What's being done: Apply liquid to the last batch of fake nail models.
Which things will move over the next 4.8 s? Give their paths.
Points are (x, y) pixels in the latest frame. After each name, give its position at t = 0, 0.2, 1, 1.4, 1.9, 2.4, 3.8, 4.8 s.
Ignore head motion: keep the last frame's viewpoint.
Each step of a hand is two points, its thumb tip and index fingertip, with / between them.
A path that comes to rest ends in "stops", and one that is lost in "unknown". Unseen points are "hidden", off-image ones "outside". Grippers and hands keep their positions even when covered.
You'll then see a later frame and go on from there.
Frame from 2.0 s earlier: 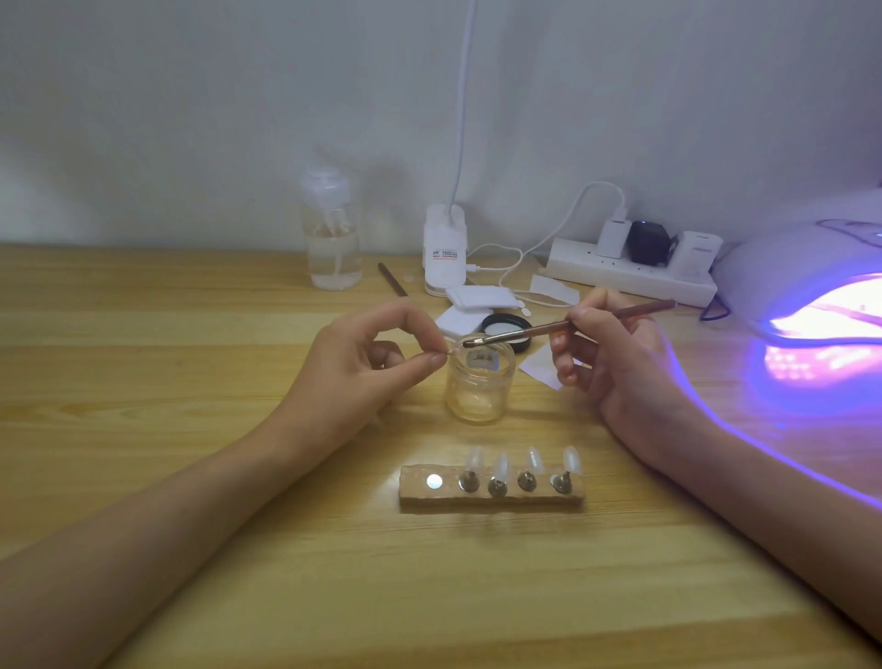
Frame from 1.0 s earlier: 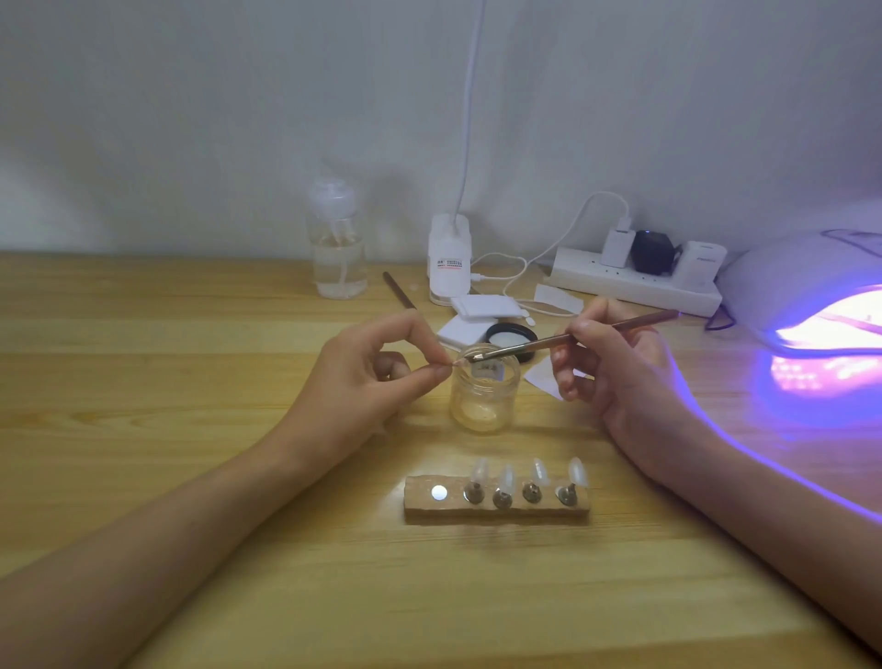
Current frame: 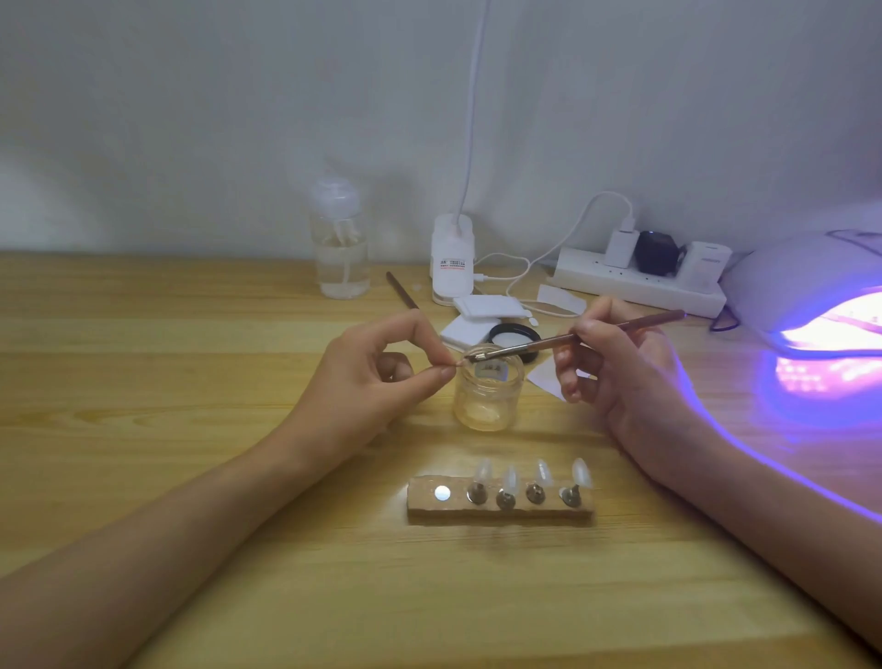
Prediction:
brown-handled nail brush: (575, 337) (576, 334) (580, 333) (575, 338) (619, 330) (664, 332) (574, 337) (585, 337)
right hand: (566, 320)/(585, 340) (577, 316)/(592, 337) (579, 320)/(594, 339) (573, 323)/(586, 342) (617, 317)/(639, 339) (649, 326)/(659, 322) (576, 314)/(592, 338) (585, 312)/(605, 338)

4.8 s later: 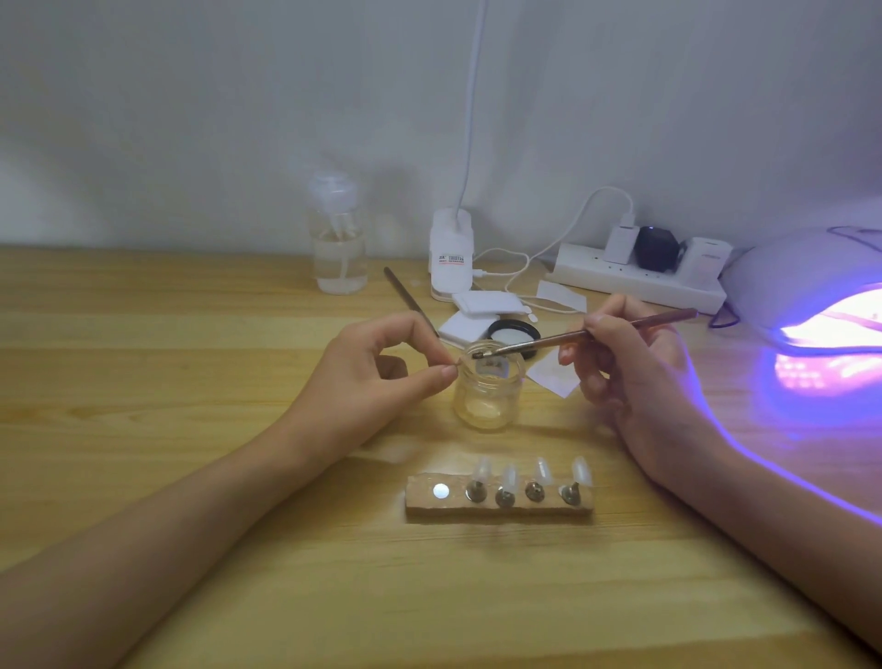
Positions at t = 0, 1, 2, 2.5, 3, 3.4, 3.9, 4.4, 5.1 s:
brown-handled nail brush: (584, 334) (602, 331) (592, 334) (604, 324) (562, 318) (587, 311) (581, 338) (589, 334) (581, 330)
wooden magnetic nail holder block: (499, 497) (499, 497) (484, 505) stops
fake nail on metal stand: (460, 363) (429, 386) (417, 486) stops
fake nail on metal stand: (478, 483) (478, 483) (478, 483) (462, 489) (466, 500) (439, 410) (454, 337) (456, 350) (461, 358)
left hand: (456, 374)/(440, 375) (437, 397)/(440, 394) (439, 522)/(450, 482) (462, 504)/(459, 499) (465, 509)/(460, 503) (461, 422)/(448, 418) (457, 350)/(451, 344) (453, 358)/(449, 354) (456, 370)/(447, 367)
right hand: (584, 308)/(604, 335) (598, 311)/(620, 331) (591, 312)/(613, 334) (601, 301)/(616, 326) (526, 317)/(549, 329) (571, 289)/(593, 311) (582, 319)/(600, 334) (592, 314)/(611, 332) (583, 306)/(604, 333)

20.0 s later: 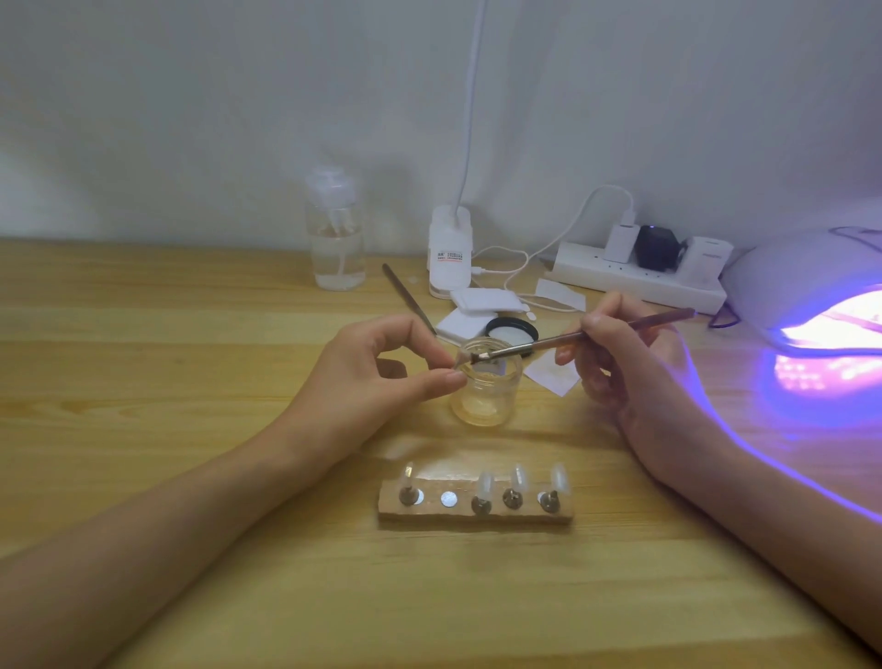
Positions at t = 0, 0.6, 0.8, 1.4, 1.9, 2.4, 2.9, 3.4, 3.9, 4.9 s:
brown-handled nail brush: (582, 335) (588, 330) (584, 338) (588, 328) (584, 331) (587, 334) (619, 329) (623, 331) (629, 310) (604, 327)
fake nail on metal stand: (462, 364) (462, 364) (460, 362) (462, 361) (460, 361) (460, 360) (461, 361) (461, 360) (454, 317) (447, 478)
left hand: (472, 380)/(446, 374) (465, 379)/(441, 374) (460, 373)/(440, 372) (467, 368)/(443, 362) (464, 369)/(441, 365) (458, 369)/(438, 370) (462, 372)/(440, 371) (458, 372)/(439, 373) (447, 334)/(445, 328) (476, 506)/(484, 491)
right hand: (586, 310)/(601, 337) (590, 309)/(606, 333) (584, 313)/(604, 339) (593, 307)/(607, 332) (586, 308)/(600, 333) (590, 310)/(606, 334) (612, 309)/(636, 333) (605, 333)/(604, 328) (628, 303)/(634, 310) (602, 304)/(613, 324)

